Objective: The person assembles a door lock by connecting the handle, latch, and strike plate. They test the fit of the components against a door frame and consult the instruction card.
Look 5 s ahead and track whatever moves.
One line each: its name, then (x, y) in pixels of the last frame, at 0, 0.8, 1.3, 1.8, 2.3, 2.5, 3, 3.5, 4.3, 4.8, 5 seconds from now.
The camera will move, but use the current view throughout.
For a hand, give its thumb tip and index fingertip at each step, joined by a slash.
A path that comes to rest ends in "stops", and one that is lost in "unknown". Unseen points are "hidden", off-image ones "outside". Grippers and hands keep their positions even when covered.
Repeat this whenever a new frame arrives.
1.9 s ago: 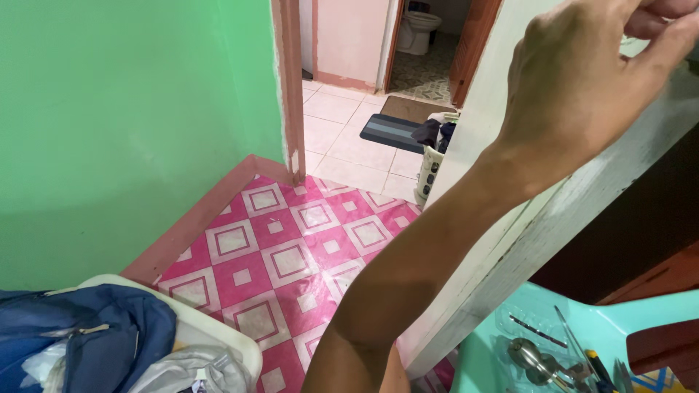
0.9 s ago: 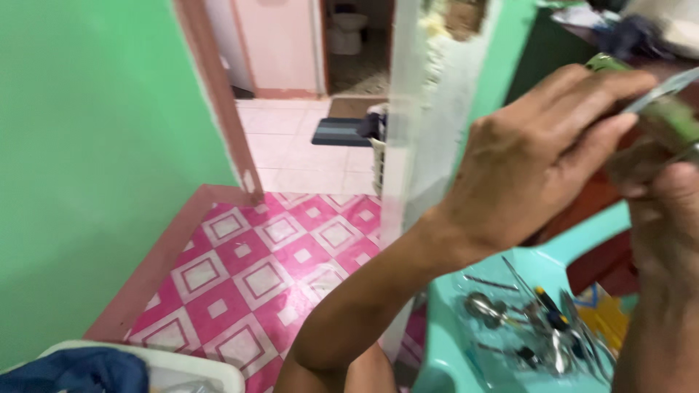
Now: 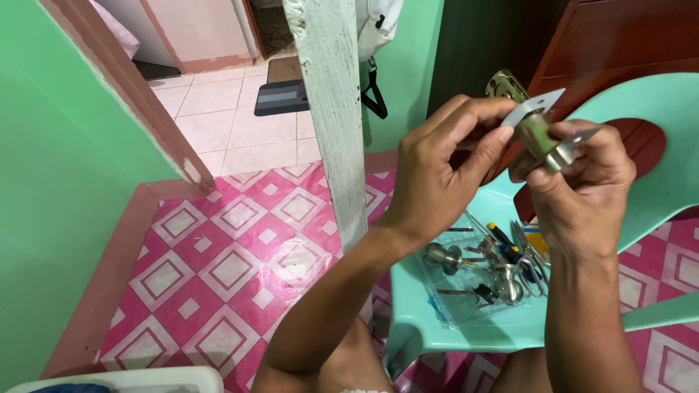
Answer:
brass tubular door latch: (530, 126) (510, 150) (506, 144) (482, 147) (480, 146) (486, 152) (480, 164) (469, 162) (487, 153) (497, 187) (486, 210)
grey rectangular latch plate: (532, 109) (502, 125) (505, 124) (472, 112) (483, 121) (477, 120) (472, 132) (457, 124) (486, 154) (495, 194) (479, 211)
left hand: (508, 128)/(508, 115) (478, 135)/(478, 127) (480, 139)/(479, 125) (447, 125)/(447, 109) (449, 130)/(456, 111) (455, 134)/(453, 113) (455, 140)/(448, 126) (443, 135)/(434, 119) (463, 167)/(467, 151) (492, 256)/(488, 189) (482, 268)/(477, 208)
right hand: (534, 173)/(556, 144) (501, 199)/(519, 179) (497, 194)/(517, 169) (479, 198)/(493, 171) (482, 197)/(498, 171) (488, 202)/(505, 175) (474, 213)/(487, 187) (465, 213)/(479, 186) (471, 195)/(508, 149) (486, 235)/(515, 194) (471, 253)/(503, 208)

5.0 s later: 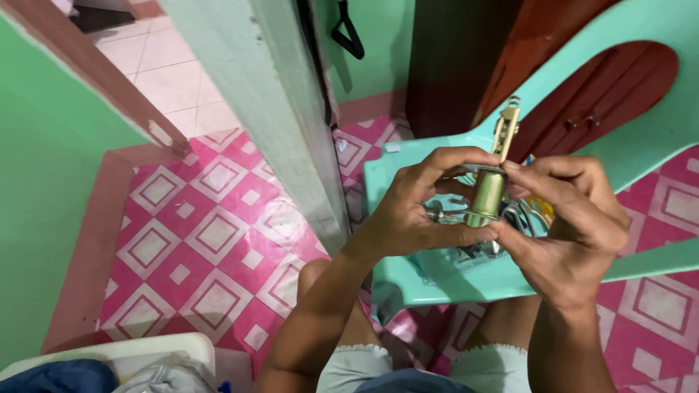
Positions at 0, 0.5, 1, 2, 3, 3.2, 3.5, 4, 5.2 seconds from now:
brass tubular door latch: (496, 166) (512, 195) (498, 192) (487, 181) (471, 171) (467, 169) (457, 162) outside hidden
grey rectangular latch plate: (487, 168) (509, 198) (489, 189) (482, 174) (462, 169) (458, 165) (445, 152) outside hidden
left hand: (489, 236)/(485, 165) (509, 251)/(507, 193) (497, 258)/(490, 188) (450, 211)/(453, 155) (445, 204)/(442, 178) (446, 207)/(442, 174) (448, 231)/(429, 184) (168, 88)/outside unknown
right hand: (477, 219)/(518, 163) (487, 347)/(489, 330) (470, 353)/(466, 344) (495, 189)/(504, 194) (478, 189)/(488, 190) (472, 188)/(484, 184) (464, 179)/(476, 175) outside unknown

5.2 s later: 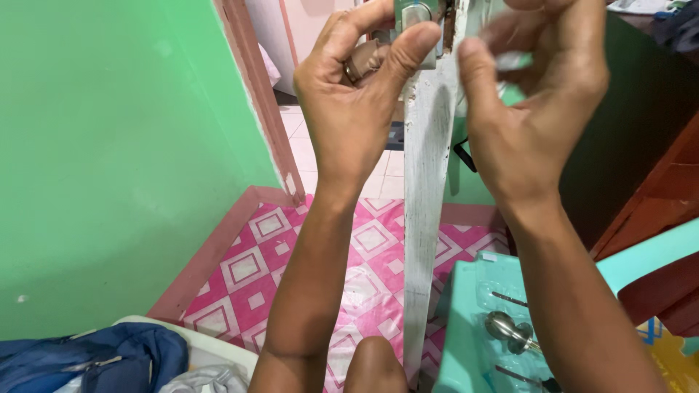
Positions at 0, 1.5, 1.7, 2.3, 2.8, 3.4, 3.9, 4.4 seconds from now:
brass tubular door latch: (418, 22) (433, 24) (423, 44) (534, 264) (506, 302) (486, 375) stops
grey rectangular latch plate: (421, 9) hidden hidden (532, 240) (524, 280) (537, 379) (536, 358) (550, 357)
left hand: (425, 36)/(409, 20) (419, 38)/(408, 9) (408, 67)/(398, 37) (509, 303)/(496, 269) (477, 318)/(478, 307) outside/(467, 377) (469, 391)/(464, 380) outside/(464, 384)
right hand: (463, 38)/(500, 11) (463, 35)/outside (452, 56)/(489, 12) (541, 269)/(578, 244) (544, 309)/(557, 320) outside outside outside

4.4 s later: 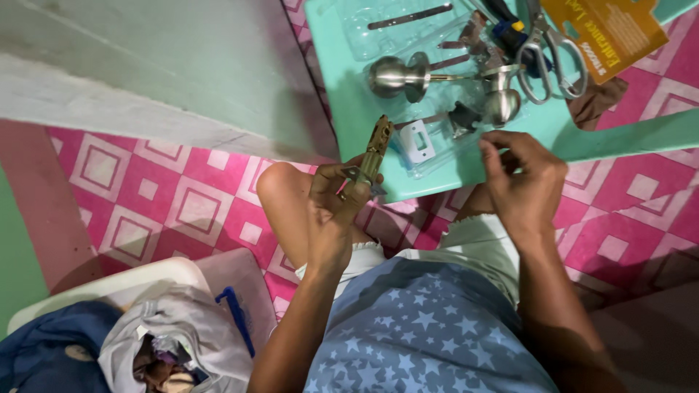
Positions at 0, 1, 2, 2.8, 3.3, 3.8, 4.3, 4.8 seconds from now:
brass tubular door latch: (374, 154) (380, 157) (389, 148) (397, 132) (401, 124) (404, 120) (406, 124) (423, 135)
yellow and white instruction card: (604, 29) (559, 17) (530, 55) (543, 68) (545, 65) (549, 64) (551, 66) (556, 66)
left hand: (364, 187)/(355, 175) (376, 196)/(362, 181) (378, 182)/(369, 161) (379, 162)/(371, 133) (385, 156)/(377, 138) (390, 151)/(382, 138) (391, 145)/(391, 128) (418, 128)/(416, 118)
right hand: (483, 142)/(490, 133) (562, 60)/(566, 65) (555, 68)/(593, 85) (585, 72)/(609, 93) (580, 70)/(610, 91) (577, 68)/(609, 91) (579, 71)/(609, 92) (573, 79)/(609, 95)

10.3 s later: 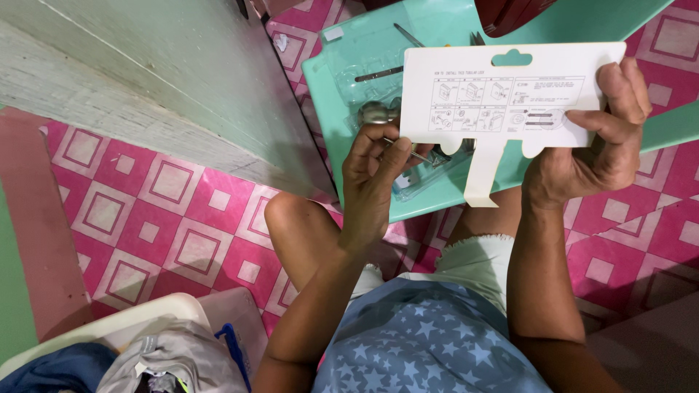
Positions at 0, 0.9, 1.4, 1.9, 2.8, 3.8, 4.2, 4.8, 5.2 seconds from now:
brass tubular door latch: (416, 153) (416, 153) (417, 153) (418, 153) (410, 116) (426, 144) stops
yellow and white instruction card: (508, 95) (505, 97) (505, 95) (506, 96) (495, 62) (506, 86) stops
left hand: (404, 143)/(403, 134) (403, 143)/(404, 135) (403, 143)/(404, 135) (404, 143)/(404, 134) (406, 143)/(399, 126) (412, 137)/(413, 122) stops
right hand: (539, 106)/(569, 116) (535, 106)/(567, 115) (534, 107)/(566, 113) (538, 106)/(569, 112) (540, 88)/(544, 94) (549, 104)/(557, 122) (551, 103)/(558, 120) stops

